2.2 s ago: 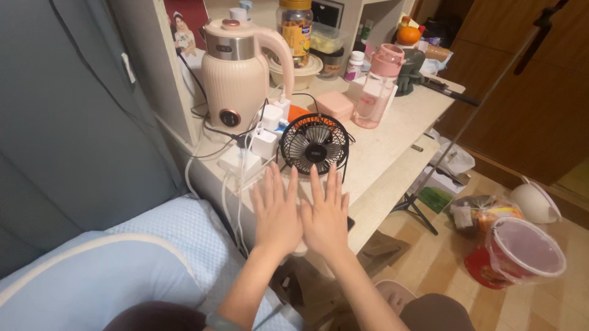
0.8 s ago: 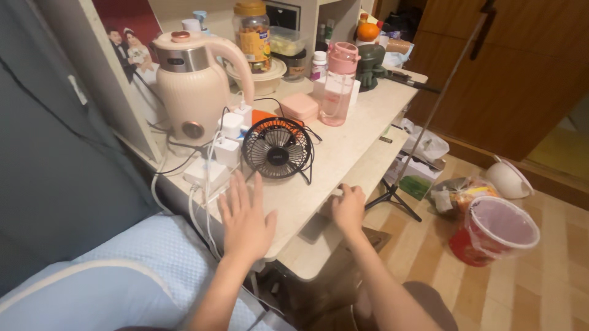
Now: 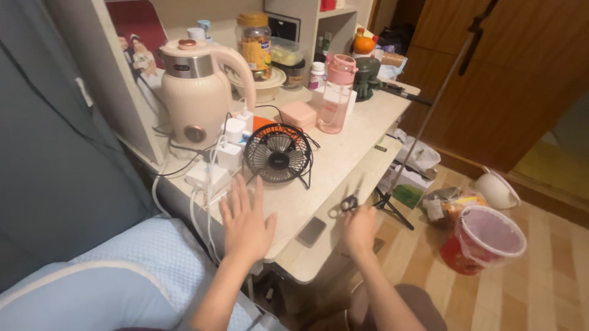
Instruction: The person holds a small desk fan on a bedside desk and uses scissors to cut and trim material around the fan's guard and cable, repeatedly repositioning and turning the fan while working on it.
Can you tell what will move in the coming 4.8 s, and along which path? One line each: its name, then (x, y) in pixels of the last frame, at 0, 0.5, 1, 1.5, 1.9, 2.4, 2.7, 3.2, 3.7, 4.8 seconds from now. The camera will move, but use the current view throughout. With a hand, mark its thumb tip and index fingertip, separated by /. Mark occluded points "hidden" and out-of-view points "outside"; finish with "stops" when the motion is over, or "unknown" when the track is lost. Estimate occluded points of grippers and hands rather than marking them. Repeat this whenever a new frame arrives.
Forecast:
small black desk fan: (278, 155) (278, 155) (278, 155) (278, 155) (284, 155) (291, 166) (286, 177) (285, 176) (284, 177) (279, 178)
black-handled scissors: (352, 199) (307, 198) (301, 205) (337, 188) (333, 201) (324, 170) (314, 177) (293, 167) (290, 164) (300, 173)
left hand: (274, 214)/(255, 176) (274, 209)/(253, 178) (300, 182)/(299, 187) (304, 172)/(302, 162) (291, 154)/(266, 110) (300, 174)/(284, 140) (286, 186)/(274, 152) (282, 183)/(269, 152) (281, 183)/(266, 150) (272, 184)/(272, 193)
right hand: (349, 211)/(356, 209) (306, 222)/(312, 215) (311, 225)/(318, 203) (343, 182)/(332, 188) (334, 196)/(326, 192) (316, 178)/(320, 158) (313, 188)/(307, 167) (300, 175)/(297, 166) (297, 168)/(295, 162) (312, 165)/(342, 132)

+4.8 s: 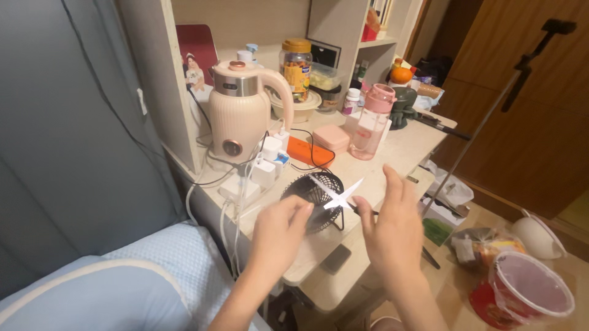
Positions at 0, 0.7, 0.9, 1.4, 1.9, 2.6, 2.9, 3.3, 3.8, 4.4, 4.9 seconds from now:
black-handled scissors: (341, 200) (342, 171) (334, 167) (321, 163) (331, 172) (329, 171) (330, 168) (313, 164) (318, 162) (309, 169) (324, 165)
left hand: (311, 207)/(309, 216) (324, 190)/(311, 167) (322, 186)/(314, 167) (321, 185)/(312, 167) (322, 187)/(307, 168) (326, 189)/(308, 175) (327, 189)/(309, 170) stops
right hand: (354, 193)/(387, 163) (338, 178)/(340, 173) (332, 174)/(335, 163) (329, 170)/(330, 156) (326, 173)/(325, 160) (330, 184)/(321, 165) (326, 172)/(327, 155) (329, 182)/(322, 158) (327, 170)/(320, 154) (327, 183)/(319, 165) (326, 178)/(323, 163)

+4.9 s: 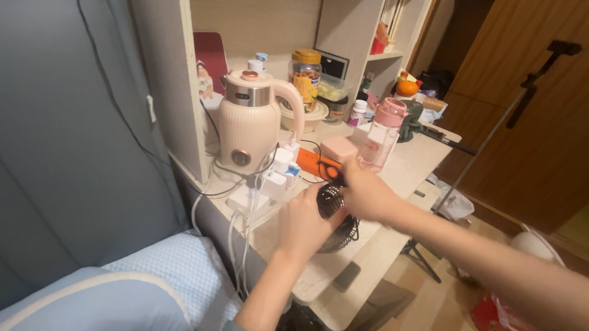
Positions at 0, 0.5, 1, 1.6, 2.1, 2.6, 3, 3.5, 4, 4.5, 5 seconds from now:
small black desk fan: (332, 217) (332, 218) (334, 218) (334, 218) (333, 218) (333, 216) (335, 215) (330, 212) (307, 208) (303, 216) (303, 218)
black-handled scissors: (343, 182) (354, 193) (356, 196) (346, 184) (347, 185) (359, 204) (361, 202) (379, 180) (366, 188) (344, 195) (333, 189)
left hand: (347, 208)/(326, 187) (348, 208)/(325, 191) (350, 206)/(329, 189) (349, 212)/(325, 189) (347, 211)/(326, 186) (351, 212)/(330, 184) (350, 222)/(328, 184) (340, 208)/(319, 187) (300, 205)/(276, 191) (304, 229)/(280, 198) (306, 231)/(283, 199)
right hand: (345, 195)/(342, 180) (339, 194)/(342, 185) (339, 188)/(342, 187) (357, 188)/(349, 177) (346, 192)/(350, 174) (351, 193)/(353, 195) (352, 189)/(356, 198) (378, 186)/(378, 185) (364, 195)/(364, 193) (347, 204)/(351, 194) (343, 198)/(343, 186)

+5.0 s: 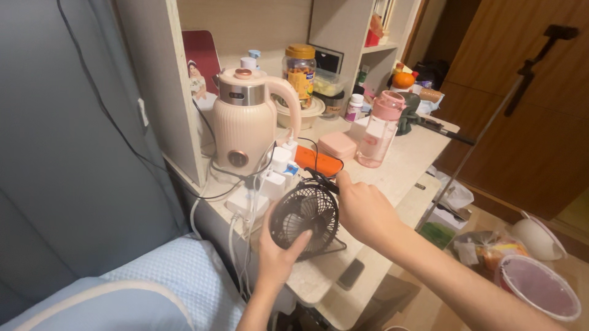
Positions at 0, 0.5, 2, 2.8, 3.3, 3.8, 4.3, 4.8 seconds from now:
small black desk fan: (305, 220) (306, 220) (306, 219) (307, 220) (308, 219) (315, 224) (314, 226) (322, 231)
black-handled scissors: (335, 188) (334, 190) (330, 186) (342, 195) (343, 202) (340, 194) (350, 214) (350, 200)
left hand: (309, 233)/(284, 200) (310, 233)/(284, 200) (312, 231)/(287, 200) (311, 231)/(290, 200) (316, 235)/(285, 203) (326, 245)/(292, 203) (326, 247)/(294, 211) (337, 249)/(298, 209)
right hand: (345, 197)/(345, 185) (344, 201)/(346, 189) (345, 206)/(342, 188) (335, 199)/(338, 196) (332, 202)/(335, 203) (353, 204)/(346, 188) (339, 207)/(343, 210) (350, 208)/(349, 200)

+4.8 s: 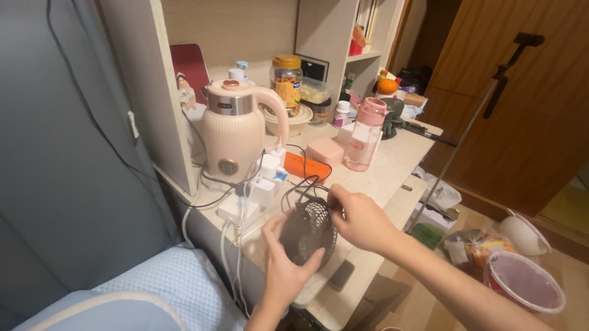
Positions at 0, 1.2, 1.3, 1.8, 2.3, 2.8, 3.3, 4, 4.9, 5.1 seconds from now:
small black desk fan: (308, 233) (294, 229) (298, 228) (298, 228) (299, 228) (300, 228) (301, 225) (304, 225) stops
black-handled scissors: (334, 202) (322, 220) (321, 223) (319, 223) (320, 223) (325, 229) (319, 219) (320, 222) (360, 197) (356, 196)
left hand: (323, 249)/(285, 212) (309, 238)/(272, 211) (313, 240)/(276, 212) (311, 240)/(275, 212) (311, 242)/(277, 212) (312, 241)/(278, 213) (317, 238)/(283, 209) (316, 241)/(281, 210) (294, 233)/(269, 220) (287, 233)/(262, 214)
right hand: (334, 210)/(333, 203) (322, 224)/(325, 179) (317, 227)/(325, 175) (316, 233)/(324, 172) (318, 230)/(324, 172) (320, 220)/(325, 201) (320, 231)/(323, 170) (319, 228)/(330, 189) (359, 201)/(351, 211) (351, 196)/(346, 207)

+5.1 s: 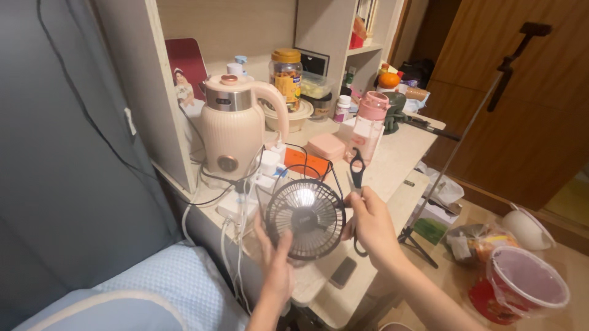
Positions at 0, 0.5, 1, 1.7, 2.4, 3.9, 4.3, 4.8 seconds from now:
black-handled scissors: (357, 192) (348, 188) (344, 203) (344, 201) (344, 203) (340, 201) (353, 212) (351, 208)
left hand: (287, 231)/(261, 212) (288, 231)/(273, 213) (301, 236)/(281, 209) (301, 235)/(281, 210) (306, 238)/(284, 210) (303, 234)/(285, 212) (312, 242)/(289, 211) (315, 244)/(291, 209)
right hand: (352, 193)/(347, 204) (347, 196)/(349, 203) (350, 211)/(356, 217) (350, 208)/(353, 214) (347, 208)/(352, 213) (364, 221)/(356, 203) (353, 207)/(346, 218) (355, 217)/(362, 219)

